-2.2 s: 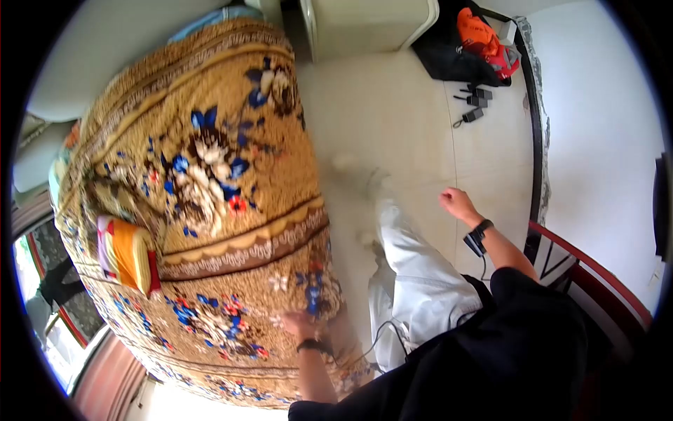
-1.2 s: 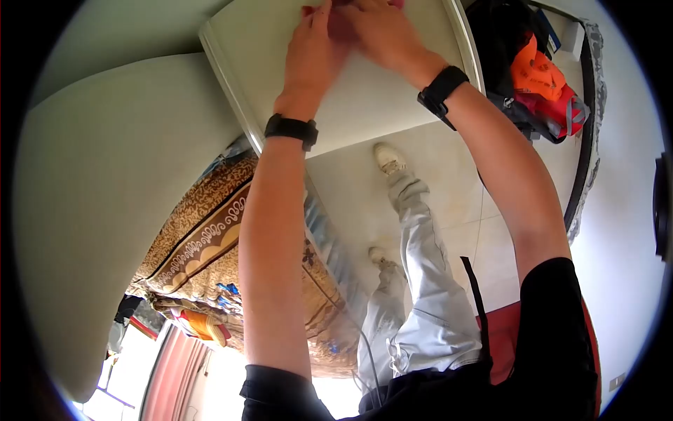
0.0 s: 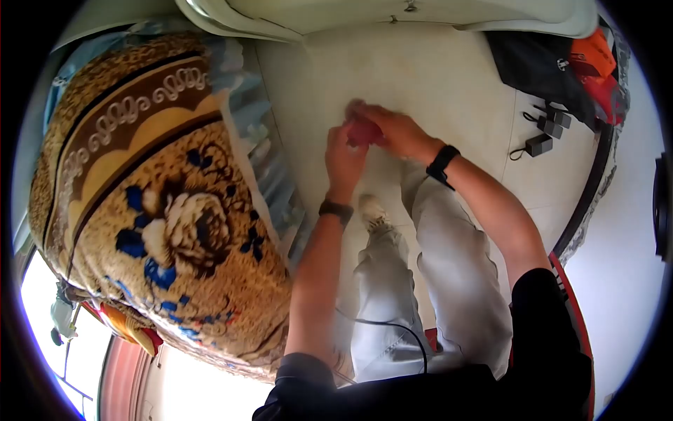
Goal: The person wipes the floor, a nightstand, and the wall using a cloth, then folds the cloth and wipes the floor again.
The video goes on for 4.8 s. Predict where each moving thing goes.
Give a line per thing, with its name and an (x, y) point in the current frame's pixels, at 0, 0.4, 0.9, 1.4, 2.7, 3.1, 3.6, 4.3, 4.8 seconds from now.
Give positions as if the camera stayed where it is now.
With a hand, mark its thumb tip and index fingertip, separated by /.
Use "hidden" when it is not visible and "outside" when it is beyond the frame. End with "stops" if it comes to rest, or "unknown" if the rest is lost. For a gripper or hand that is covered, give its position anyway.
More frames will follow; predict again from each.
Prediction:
pink cloth: (362, 126) (367, 63) (339, 105) (390, 66) (401, 122) (403, 120) (425, 126) (413, 124) (385, 109)
left hand: (366, 140)/(354, 121) (369, 74)/(363, 63) (343, 119)/(336, 113) (381, 72)/(384, 67) (398, 135)/(401, 128) (395, 131)/(396, 126) (420, 139)/(421, 135) (407, 137)/(410, 134) (383, 114)/(379, 109)
right hand: (373, 142)/(355, 111) (376, 74)/(369, 60) (351, 114)/(347, 111) (389, 78)/(389, 70) (415, 138)/(408, 127) (412, 135)/(405, 124) (430, 138)/(429, 134) (424, 134)/(420, 130) (389, 116)/(386, 108)

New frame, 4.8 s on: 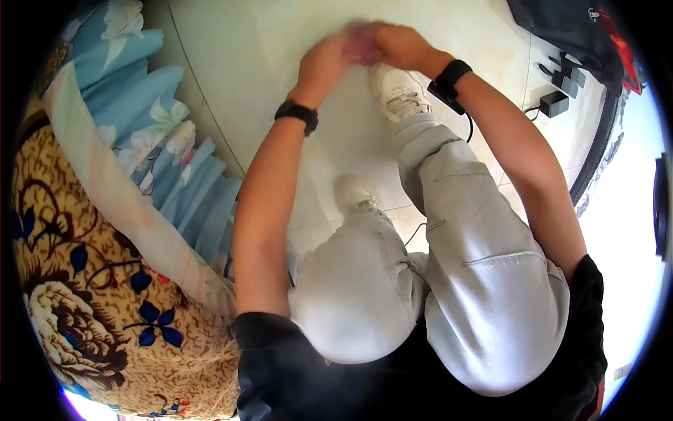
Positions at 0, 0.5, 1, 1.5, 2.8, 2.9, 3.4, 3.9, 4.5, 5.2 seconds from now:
pink cloth: (362, 44) (402, 40) (352, 99) (301, 75) (294, 95) (296, 95) (303, 89) (391, 168) (469, 150) (490, 139)
left hand: (358, 54)/(352, 48) (393, 51)/(389, 44) (360, 102)/(360, 100) (309, 97)/(301, 89) (308, 103)/(300, 94) (306, 100)/(302, 94) (314, 102)/(313, 100) (392, 179)/(388, 174) (460, 158)/(461, 157) (480, 146)/(480, 145)
right hand: (368, 56)/(363, 45) (405, 56)/(409, 52) (364, 98)/(367, 98) (327, 83)/(320, 79) (317, 100)/(307, 93) (322, 94)/(312, 90) (330, 100)/(327, 95) (405, 179)/(402, 175) (466, 166)/(468, 162) (487, 153)/(489, 148)

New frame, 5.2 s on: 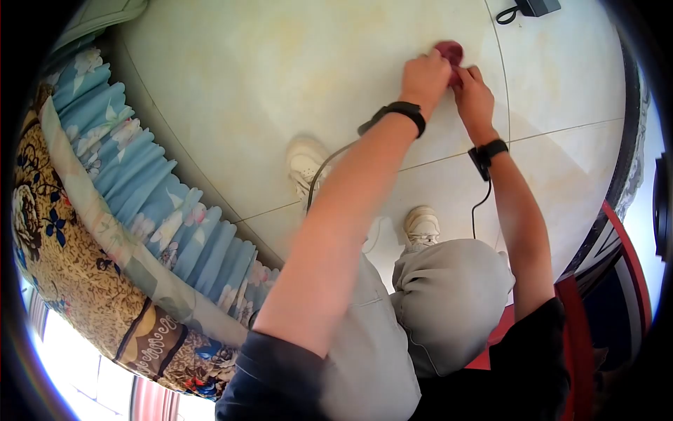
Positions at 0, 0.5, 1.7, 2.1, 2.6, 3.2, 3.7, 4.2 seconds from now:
pink cloth: (450, 59) (431, 158) (405, 81) (336, 102) (388, 177) (373, 158) (275, 193) (370, 198)
left hand: (437, 71)/(438, 71) (420, 171)/(419, 167) (390, 97)/(391, 96) (336, 122)/(339, 118) (397, 194)/(395, 193) (364, 171)/(363, 170) (278, 203)/(279, 200) (369, 214)/(369, 213)
right hand: (456, 81)/(454, 73) (430, 176)/(432, 170) (415, 101)/(412, 92) (357, 110)/(350, 107) (403, 190)/(400, 184) (384, 168)/(382, 163) (290, 190)/(287, 188) (382, 211)/(377, 209)

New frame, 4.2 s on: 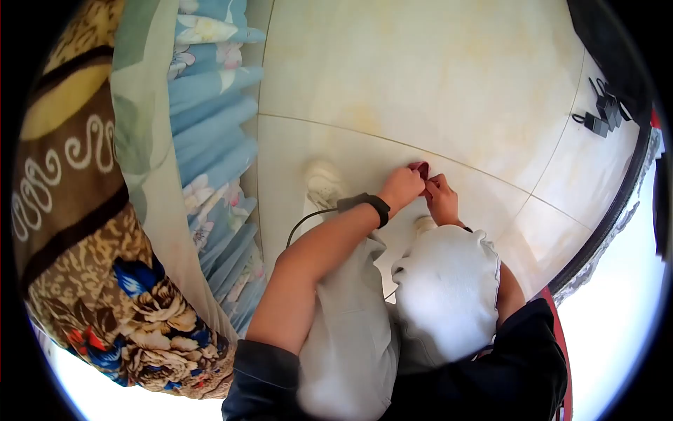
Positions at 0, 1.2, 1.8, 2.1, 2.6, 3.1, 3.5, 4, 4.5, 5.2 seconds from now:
pink cloth: (422, 173) (464, 159) hidden hidden hidden hidden hidden hidden hidden hidden
left hand: (411, 187)/(409, 186) (441, 158)/(444, 151) unknown
right hand: (425, 191)/(423, 186) (473, 179)/(474, 155) unknown

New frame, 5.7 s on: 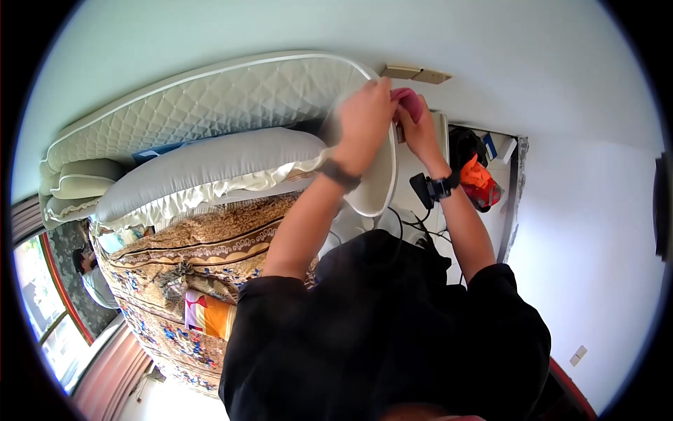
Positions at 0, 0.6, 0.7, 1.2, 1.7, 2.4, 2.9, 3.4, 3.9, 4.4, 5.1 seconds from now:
pink cloth: (406, 102) (411, 189) (410, 186) (407, 156) (433, 166) (398, 148) (419, 132) (410, 155) (442, 170) (445, 141) (407, 186)
left hand: (392, 100)/(386, 95) (409, 188)/(405, 183) (405, 187)/(402, 182) (409, 152)/(396, 160) (429, 168)/(424, 167) (399, 152)/(392, 142) (420, 135)/(416, 130) (407, 162)/(404, 152) (439, 174)/(438, 168) (442, 145)/(441, 138) (405, 190)/(403, 184)
right hand: (395, 107)/(401, 105) (399, 192)/(399, 179) (402, 190)/(403, 175) (399, 162)/(400, 152) (437, 172)/(434, 156) (402, 154)/(403, 143) (422, 138)/(423, 130) (417, 157)/(413, 150) (447, 175)/(446, 166) (449, 146)/(448, 136) (413, 189)/(412, 179)

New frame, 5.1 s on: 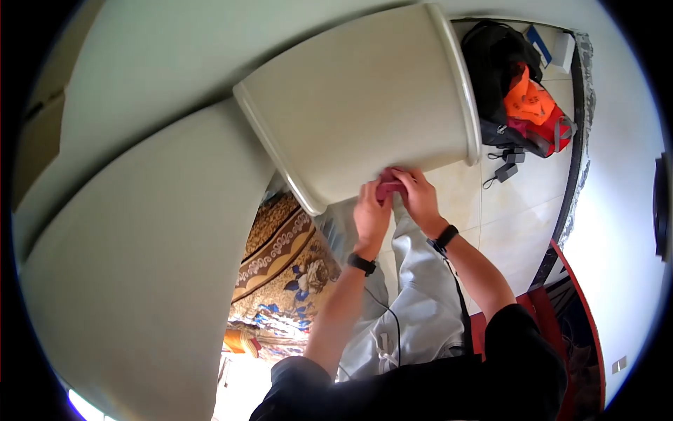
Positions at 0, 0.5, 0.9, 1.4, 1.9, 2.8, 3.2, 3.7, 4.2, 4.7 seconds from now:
pink cloth: (390, 185) (290, 180) (292, 186) (355, 187) (341, 198) (554, 293) (602, 356) hidden hidden hidden
left hand: (389, 193)/(382, 181) (291, 183)/(281, 176) (296, 192)/(287, 186) (353, 197)/(344, 187) (342, 203)/(333, 199) (550, 304)/(548, 287) (597, 362)/(607, 346) unknown
right hand: (403, 187)/(396, 171) (306, 179)/(297, 165) (306, 187)/(297, 175) (368, 190)/(361, 180) (353, 198)/(347, 188) (553, 301)/(565, 281) (592, 363)/(613, 350) unknown

